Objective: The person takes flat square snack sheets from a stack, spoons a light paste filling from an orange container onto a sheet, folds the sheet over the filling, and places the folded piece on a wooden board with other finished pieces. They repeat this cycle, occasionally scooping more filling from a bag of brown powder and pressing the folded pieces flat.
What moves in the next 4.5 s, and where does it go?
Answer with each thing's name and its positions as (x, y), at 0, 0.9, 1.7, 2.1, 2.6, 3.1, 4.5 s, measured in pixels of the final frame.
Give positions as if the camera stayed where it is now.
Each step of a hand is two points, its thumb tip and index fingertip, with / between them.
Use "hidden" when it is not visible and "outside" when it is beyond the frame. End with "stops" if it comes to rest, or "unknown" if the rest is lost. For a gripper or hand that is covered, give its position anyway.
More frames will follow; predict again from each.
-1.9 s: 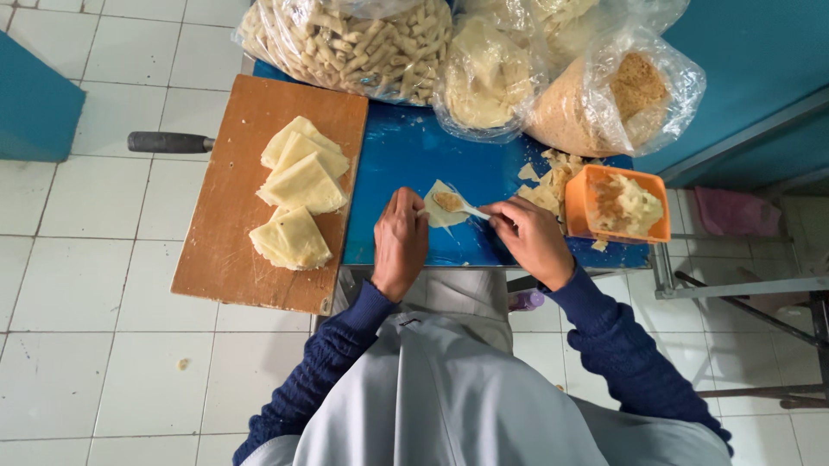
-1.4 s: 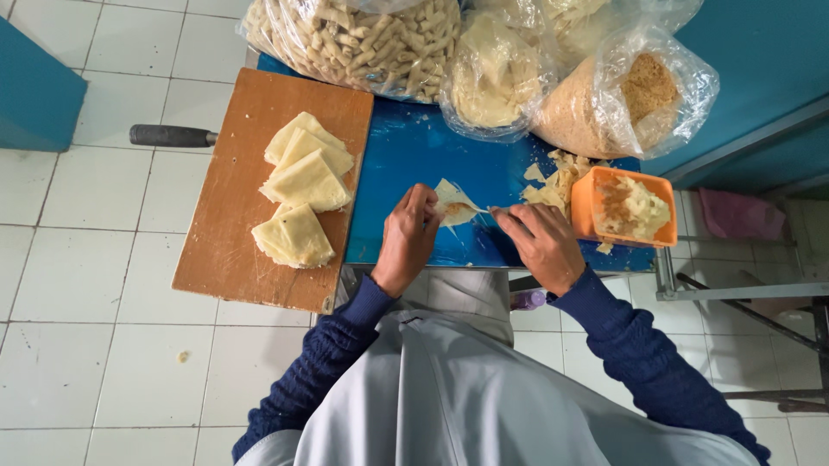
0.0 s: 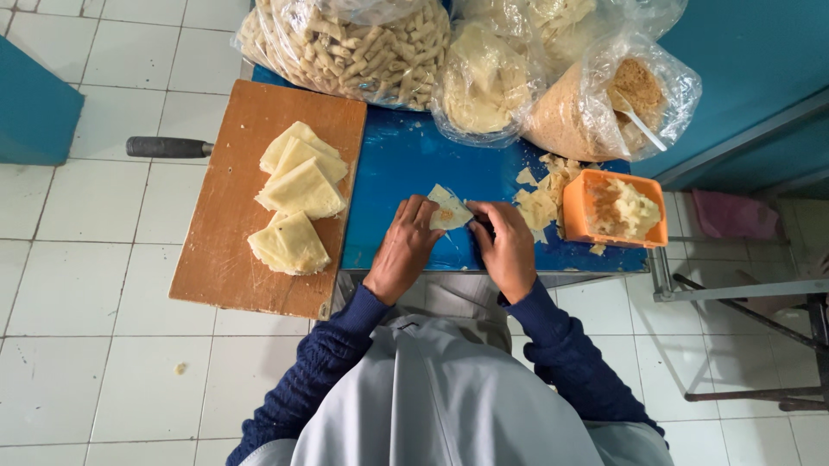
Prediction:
pastry wrapper with brown filling: (448, 210) (445, 210) (445, 200) (444, 198) (443, 200) (439, 200) (445, 182)
left hand: (443, 235)/(437, 209) (446, 236)/(440, 211) (433, 210)/(438, 208) (440, 211)/(437, 209) (437, 203)/(433, 204) (435, 206)/(431, 200) (297, 248)/(268, 233)
right hand: (472, 224)/(472, 205) (464, 225)/(455, 212) (462, 225)/(449, 210) (449, 216)/(451, 209) (447, 211)/(451, 204) (465, 219)/(447, 196) (454, 191)/(451, 134)

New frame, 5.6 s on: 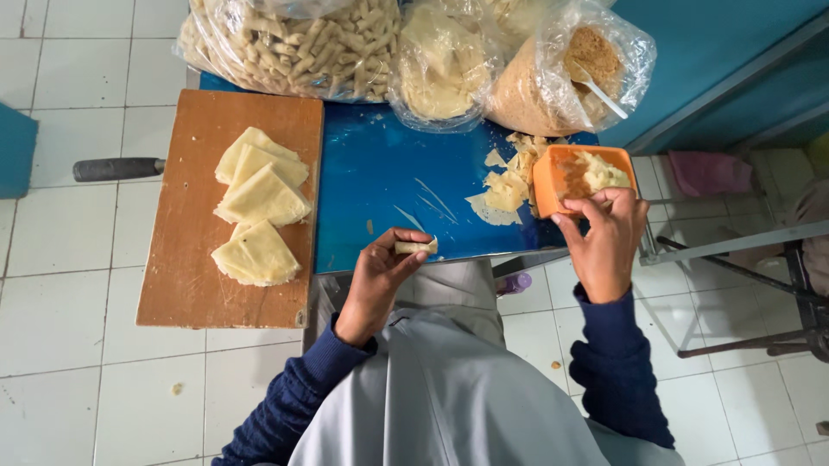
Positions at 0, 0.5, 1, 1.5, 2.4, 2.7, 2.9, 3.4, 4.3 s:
stack of pastry sheets: (256, 255) (256, 255) (256, 255) (256, 255) (256, 255) (265, 253) (266, 255) (264, 257) (405, 211)
left hand: (423, 252)/(425, 238) (436, 250)/(433, 237) (438, 252)/(430, 229) (436, 257)/(428, 229) (317, 250)/(268, 222) (278, 253)/(236, 230) (276, 259)/(240, 241) (266, 255)/(237, 255) (408, 223)/(403, 207)
right hand: (557, 220)/(570, 201) (510, 238)/(519, 221) (451, 257)/(445, 249) (442, 264)/(463, 236) (466, 60)/outside outside (527, 159)/(562, 97) (563, 217)/(562, 210) (420, 229)/(427, 215)

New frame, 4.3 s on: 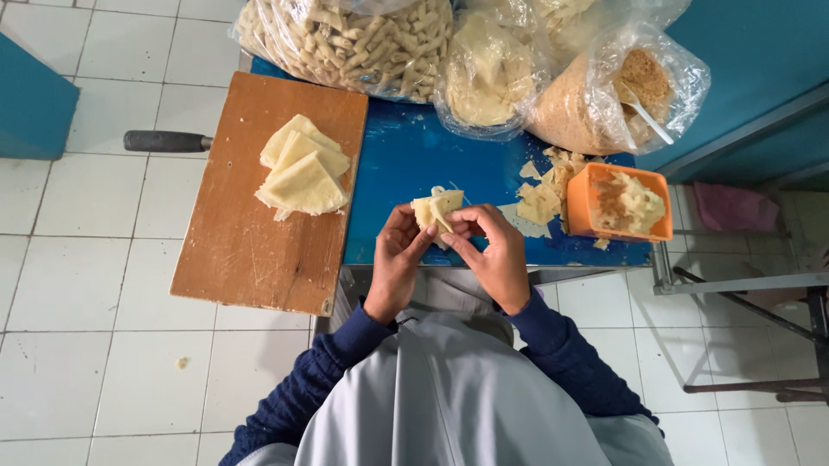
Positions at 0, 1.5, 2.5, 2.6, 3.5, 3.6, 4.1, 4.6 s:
stack of pastry sheets: (438, 212) (429, 216) (423, 208) (427, 206) (424, 221) (419, 220) (412, 215) (428, 215)
thin pastry sheet: hidden (452, 203) (460, 180) stops
thin pastry sheet: hidden hidden hidden hidden (476, 185) (488, 170) (461, 191) (460, 189)
left hand: (433, 225)/(430, 209) (416, 217)/(415, 212) (399, 212)/(408, 199) (408, 215)/(411, 199) (418, 215)/(407, 202) (412, 216)/(402, 201) (402, 218)/(396, 203) (422, 223)/(418, 203)
right hand: (444, 232)/(454, 219) (468, 202)/(466, 201) (448, 216)/(450, 198) (434, 227)/(437, 208) (495, 173)/(492, 173) (494, 160)/(491, 159) (468, 209)/(462, 201) (434, 225)/(438, 218)

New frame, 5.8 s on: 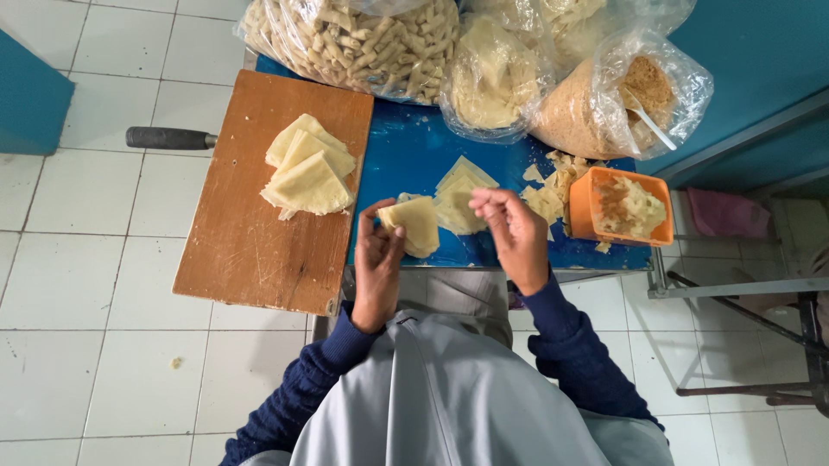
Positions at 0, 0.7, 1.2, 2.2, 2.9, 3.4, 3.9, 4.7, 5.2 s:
stack of pastry sheets: (412, 225) (423, 235) (408, 226) (435, 225) (415, 228) (408, 226) (426, 243) (407, 223) (430, 216)
thin pastry sheet: hidden (444, 221) (458, 212) stops
thin pastry sheet: hidden hidden hidden (438, 213) (492, 192) (459, 225) stops
thin pastry sheet: hidden hidden hidden hidden hidden hidden (436, 218) (456, 233) hidden
left hand: (403, 227)/(392, 203) (420, 226)/(415, 206) (388, 224)/(386, 199) (438, 228)/(428, 190) (409, 226)/(400, 192) (404, 225)/(395, 191) (430, 233)/(424, 207) (385, 220)/(394, 193) (398, 213)/(422, 188)
right hand: (477, 205)/(472, 194) (461, 225)/(462, 224) (473, 228)/(468, 221) (452, 223)/(450, 219) (499, 202)/(497, 198) (470, 253)/(457, 237) (442, 235)/(447, 232) (468, 259)/(452, 238) (437, 238)/(443, 222)

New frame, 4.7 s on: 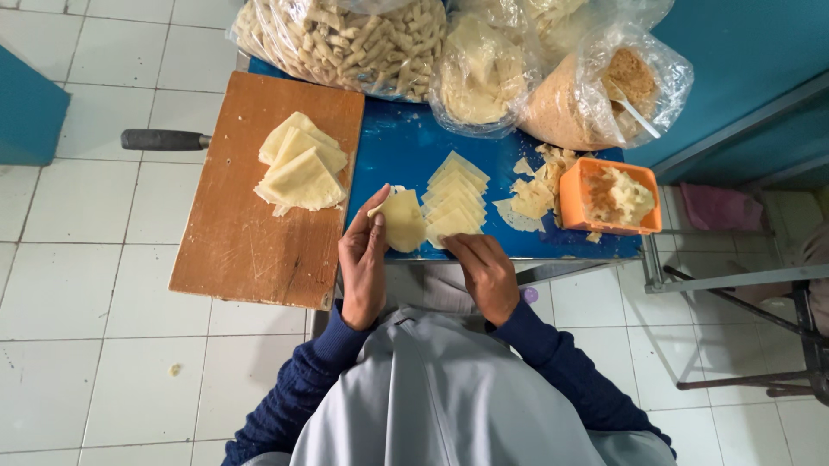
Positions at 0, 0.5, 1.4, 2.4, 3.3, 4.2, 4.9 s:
stack of pastry sheets: (402, 220) (424, 214) (433, 237) (433, 231) (434, 218) (416, 213) (429, 224)
torn pastry scrap: hidden hidden hidden hidden (439, 230) (518, 215) (519, 207)
left hand: (380, 217)/(388, 191) (393, 210)/(415, 185) (441, 229)/(430, 200) (434, 239)/(423, 193) (439, 236)/(415, 183) (416, 231)/(393, 178) (426, 226)/(404, 180)
right hand: (463, 255)/(447, 234) (432, 234)/(437, 217) (462, 227)/(452, 225) (455, 227)/(450, 229) (450, 232)/(447, 232) (537, 205)/(531, 191) (450, 222)/(448, 219)

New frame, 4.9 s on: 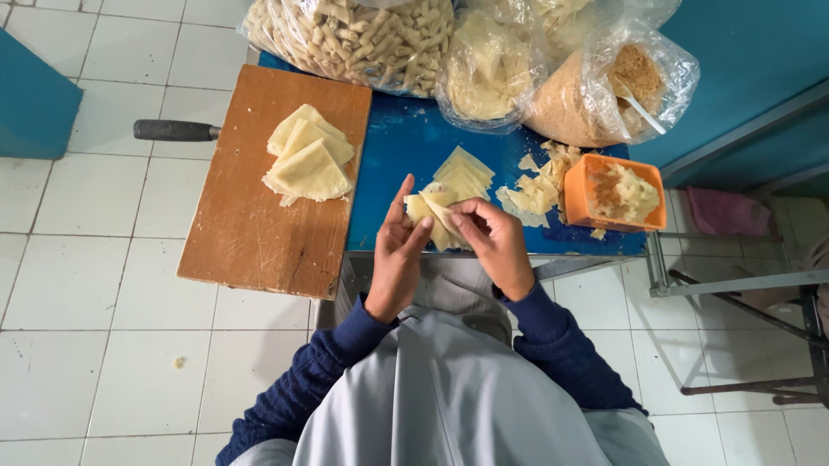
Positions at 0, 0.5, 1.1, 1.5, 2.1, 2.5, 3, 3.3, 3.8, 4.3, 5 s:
stack of pastry sheets: (434, 217) (343, 211) (315, 213) stops
thin pastry sheet: (442, 211) (483, 192) (465, 223) (483, 227) (451, 234) stops
left hand: (431, 221)/(410, 176) (336, 208)/(331, 190) (456, 233)/(442, 219) (403, 220)/(409, 214) (302, 207)/(305, 201) (292, 214)/(291, 212) (352, 232)/(354, 226) (367, 246)/(369, 239) (385, 257)/(386, 251) (393, 261)/(395, 253) (440, 263)/(440, 223)
right hand: (454, 218)/(452, 215) (497, 201)/(498, 199) (489, 225)/(486, 220) (508, 218)/(503, 214) (463, 256)/(453, 245) (475, 254)/(467, 235) (560, 235)/(588, 216) (560, 233)/(586, 216) (558, 232)/(581, 223) (559, 225)/(591, 209) (493, 247)/(464, 225)

